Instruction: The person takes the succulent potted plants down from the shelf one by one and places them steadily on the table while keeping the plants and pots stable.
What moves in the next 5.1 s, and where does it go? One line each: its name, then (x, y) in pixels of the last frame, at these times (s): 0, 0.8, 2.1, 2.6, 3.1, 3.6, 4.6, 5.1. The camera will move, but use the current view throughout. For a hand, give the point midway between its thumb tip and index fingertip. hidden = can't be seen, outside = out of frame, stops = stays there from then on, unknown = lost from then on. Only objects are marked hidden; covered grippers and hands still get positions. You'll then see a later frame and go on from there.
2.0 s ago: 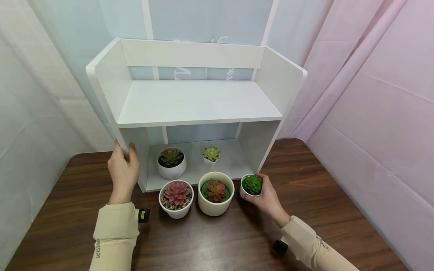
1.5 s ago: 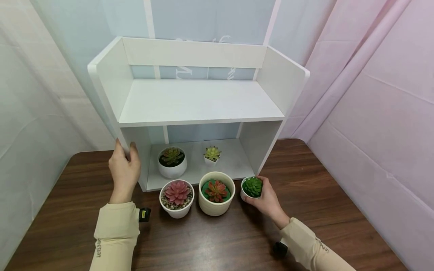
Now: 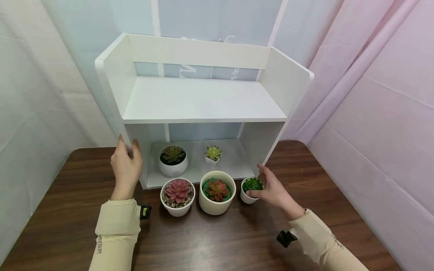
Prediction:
right hand: (256, 179) (226, 159) (185, 148) (180, 149) (174, 152) (172, 153) (169, 156) (170, 158)

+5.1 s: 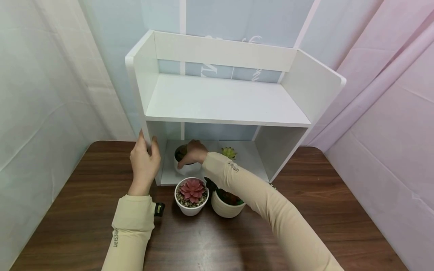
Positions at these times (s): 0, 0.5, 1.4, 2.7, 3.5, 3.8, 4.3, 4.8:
green-pink succulent in round white pot: (186, 159) (188, 157) (194, 156) (203, 173) (212, 194) (214, 206) (209, 228) (203, 242)
right hand: (185, 156) (187, 155) (194, 153) (204, 169) (211, 192) (212, 205) (207, 228) (200, 241)

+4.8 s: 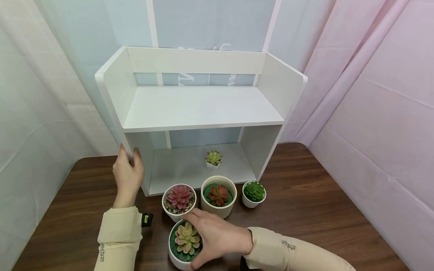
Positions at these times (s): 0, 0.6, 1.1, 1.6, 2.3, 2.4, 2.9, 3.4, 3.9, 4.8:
right hand: (184, 243) (184, 249) (182, 249) (183, 247) (185, 245) (186, 246) (192, 232) (205, 194) (216, 166) (222, 151)

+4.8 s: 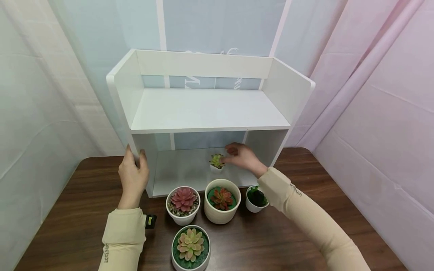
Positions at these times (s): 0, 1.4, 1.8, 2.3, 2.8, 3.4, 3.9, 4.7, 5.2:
right hand: (226, 155) (223, 163) (223, 165) (221, 167) (221, 167) (222, 167) (223, 166) (225, 165) (229, 170)

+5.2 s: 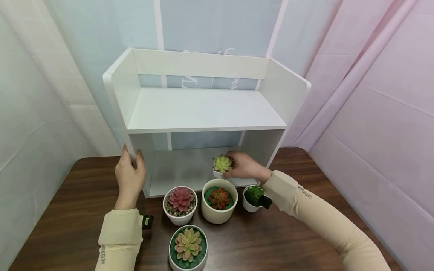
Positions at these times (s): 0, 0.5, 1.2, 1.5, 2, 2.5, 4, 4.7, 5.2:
lime succulent in tiny angular white pot: (222, 166) (224, 170) (228, 188) (229, 196) (231, 205) (233, 214) (228, 237) stops
right hand: (226, 169) (228, 174) (231, 193) (233, 202) (235, 213) (237, 221) (232, 245) stops

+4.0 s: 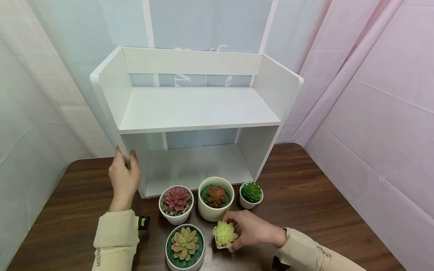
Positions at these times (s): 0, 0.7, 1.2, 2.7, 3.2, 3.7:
right hand: (229, 242) (228, 244) (228, 244) (227, 245) (229, 241) (234, 226)

